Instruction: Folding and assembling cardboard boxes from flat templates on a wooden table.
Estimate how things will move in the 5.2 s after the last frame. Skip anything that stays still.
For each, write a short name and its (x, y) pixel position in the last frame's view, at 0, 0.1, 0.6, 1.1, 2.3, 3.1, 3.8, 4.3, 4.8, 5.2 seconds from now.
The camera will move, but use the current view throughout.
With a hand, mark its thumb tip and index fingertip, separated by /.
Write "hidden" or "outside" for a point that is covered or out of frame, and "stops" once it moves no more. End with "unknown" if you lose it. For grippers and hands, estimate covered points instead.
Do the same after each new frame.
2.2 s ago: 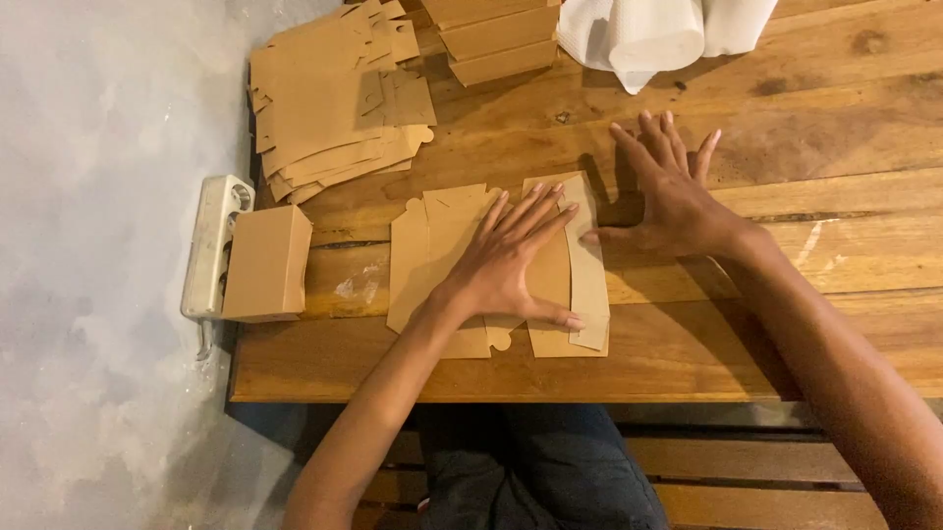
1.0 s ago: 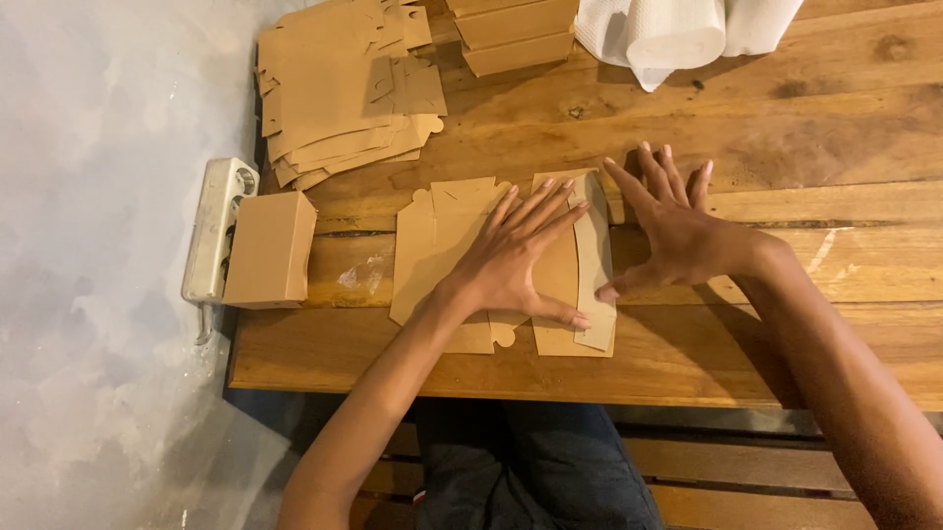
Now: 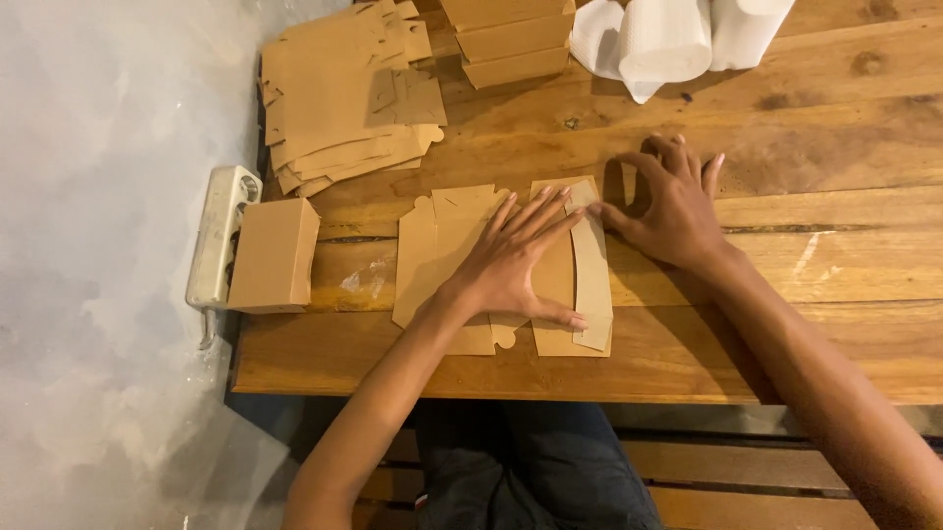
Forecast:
flat die-cut cardboard box template: (504, 268) (504, 268) (504, 268) (504, 268) (535, 259) (539, 234) (545, 229) stops
left hand: (582, 335)/(584, 211) (580, 335)/(584, 213) (578, 342)/(581, 218) (570, 328)/(540, 168) (516, 262)/(520, 242) (591, 311)/(559, 232) (589, 329)/(563, 224) (587, 329)/(563, 225) stops
right hand: (593, 212)/(615, 155) (593, 232)/(611, 168) (594, 315)/(606, 221) (586, 210)/(599, 145) (574, 346)/(600, 289) (594, 342)/(603, 320) (611, 309)/(657, 280) (606, 330)/(635, 238) (600, 322)/(648, 226) (592, 295)/(641, 227)

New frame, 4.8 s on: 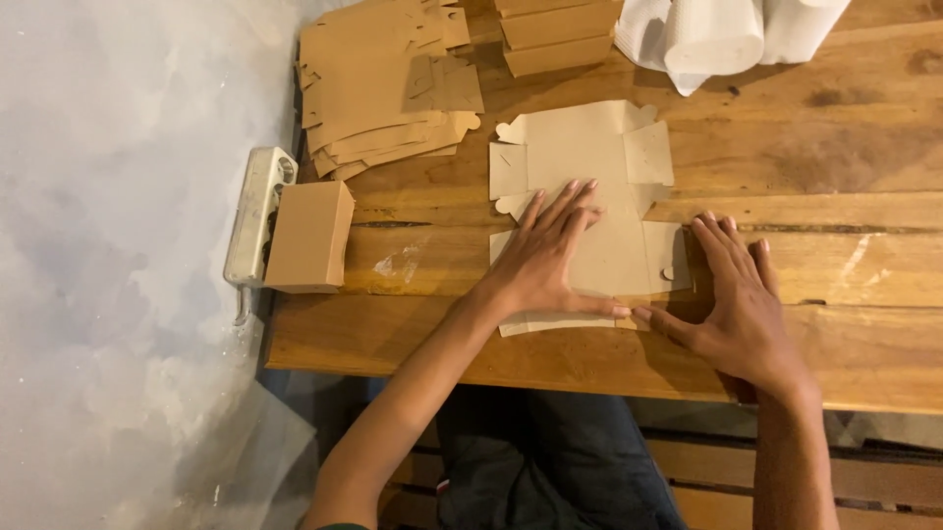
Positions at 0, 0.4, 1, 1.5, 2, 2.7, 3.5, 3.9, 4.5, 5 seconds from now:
left hand: (621, 320)/(603, 215) (622, 318)/(603, 216) (621, 319)/(603, 215) (621, 320)/(603, 216) (615, 300)/(606, 220) (498, 294)/(481, 277) (504, 328)/(512, 307) (537, 313)/(542, 273) (536, 322)/(530, 249) (528, 299)/(526, 239)
right hand: (642, 314)/(695, 218) (634, 286)/(687, 219) (638, 302)/(697, 220) (640, 311)/(700, 218) (637, 313)/(686, 225) (636, 313)/(657, 239) (616, 320)/(567, 273) (559, 325)/(570, 266) (566, 341)/(544, 318) (562, 341)/(542, 318)

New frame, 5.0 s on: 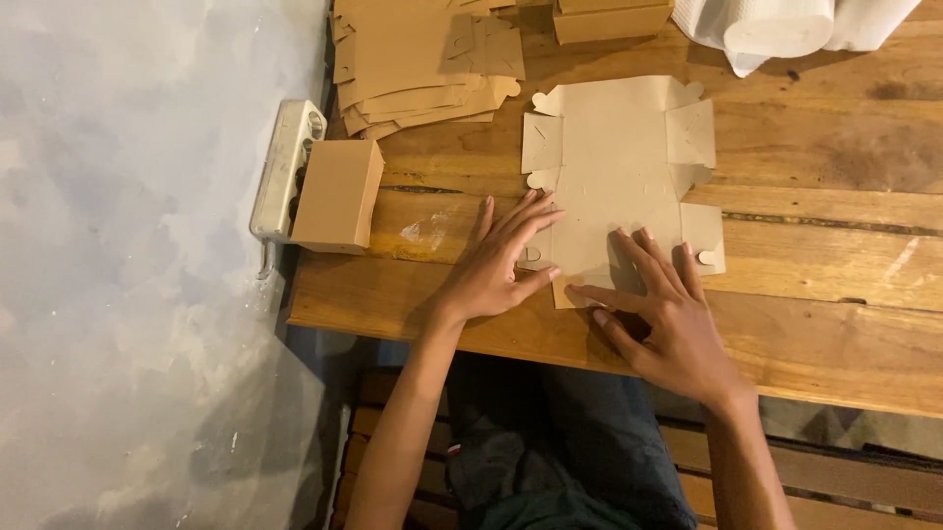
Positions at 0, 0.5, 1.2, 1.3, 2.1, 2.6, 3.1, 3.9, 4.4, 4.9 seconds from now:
left hand: (561, 276)/(564, 215) (570, 310)/(566, 213) (567, 292)/(571, 222) (572, 303)/(570, 221) (564, 274)/(573, 229) (572, 301)/(573, 230) (571, 288)/(573, 230) (549, 300)/(568, 276) (558, 277)/(537, 269) (577, 274)/(568, 265)
right hand: (593, 321)/(574, 296) (596, 323)/(575, 295) (594, 321)/(578, 296) (596, 321)/(575, 296) (594, 320)/(578, 294) (594, 319)/(577, 291) (595, 319)/(579, 290) (697, 322)/(671, 277) (698, 285)/(708, 281) (661, 292)/(680, 274)

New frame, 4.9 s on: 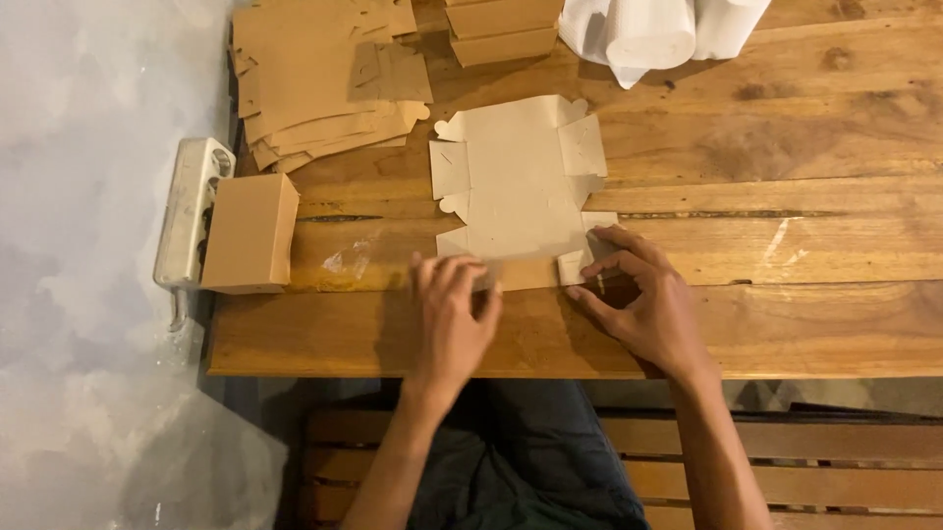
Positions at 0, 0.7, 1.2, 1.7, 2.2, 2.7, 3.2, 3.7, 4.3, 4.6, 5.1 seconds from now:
left hand: (496, 288)/(487, 280) (593, 339)/(561, 271) (589, 340)/(562, 276) (601, 339)/(565, 276) (598, 339)/(566, 274) (599, 338)/(566, 275) (599, 339)/(568, 274) (599, 339)/(567, 274) (598, 341)/(584, 281) (597, 341)/(577, 283) (597, 340)/(574, 285)
right hand: (573, 297)/(588, 278) (589, 291)/(579, 201) (583, 275)/(602, 175) (575, 264)/(598, 177) (591, 289)/(592, 182) (576, 255)/(600, 177) (591, 289)/(591, 182) (578, 277)/(599, 178) (590, 286)/(593, 184) (585, 285)/(594, 185) (581, 271)/(598, 183)

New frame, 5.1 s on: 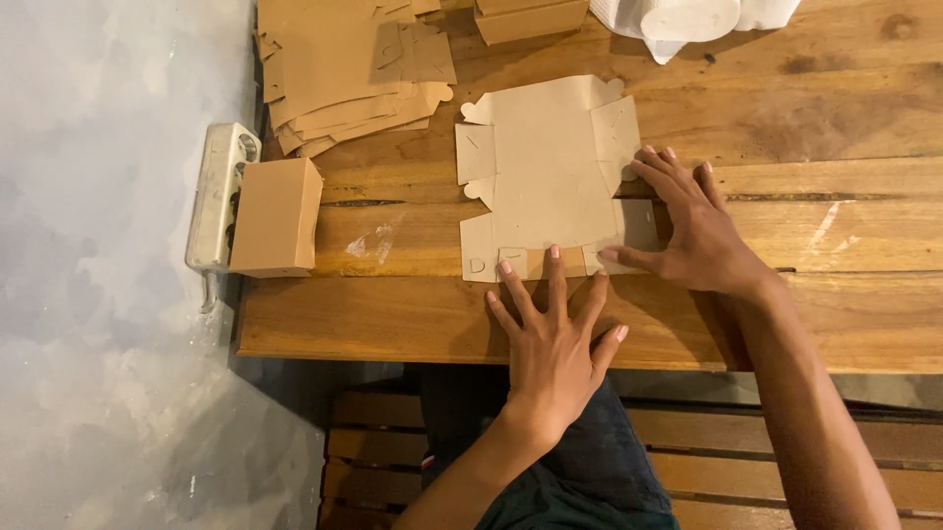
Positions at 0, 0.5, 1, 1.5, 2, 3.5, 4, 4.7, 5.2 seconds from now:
left hand: (624, 328)/(601, 270) (595, 346)/(560, 264) (500, 273)/(505, 230) (498, 271)/(509, 235) (499, 270)/(512, 235) (499, 272)/(512, 235) (499, 259)/(508, 237) (500, 272)/(510, 239) (497, 264)/(508, 241)
right hand: (609, 256)/(629, 164) (600, 245)/(618, 176) (526, 283)/(516, 267) (530, 283)/(506, 258) stops

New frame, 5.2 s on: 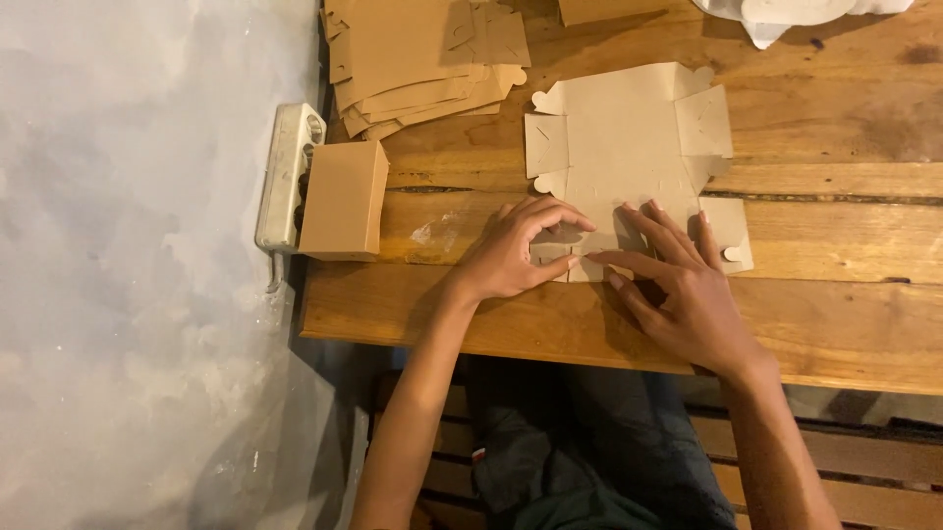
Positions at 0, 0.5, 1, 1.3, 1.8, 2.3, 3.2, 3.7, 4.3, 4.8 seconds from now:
left hand: (577, 260)/(590, 236) (577, 258)/(588, 234) (603, 306)/(585, 259) (565, 300)/(588, 298) (596, 306)/(588, 310) (674, 319)/(642, 224) (689, 330)/(672, 256) (708, 323)/(690, 248) (684, 300)/(666, 269) (684, 299)/(677, 267)
right hand: (614, 281)/(590, 258) (616, 280)/(591, 259) (721, 287)/(705, 254) (743, 290)/(732, 247) (730, 261)/(756, 240) (741, 240)/(741, 235) (696, 285)/(689, 241) (725, 270)/(719, 222) (697, 261)/(766, 123) (700, 205)/(773, 93)

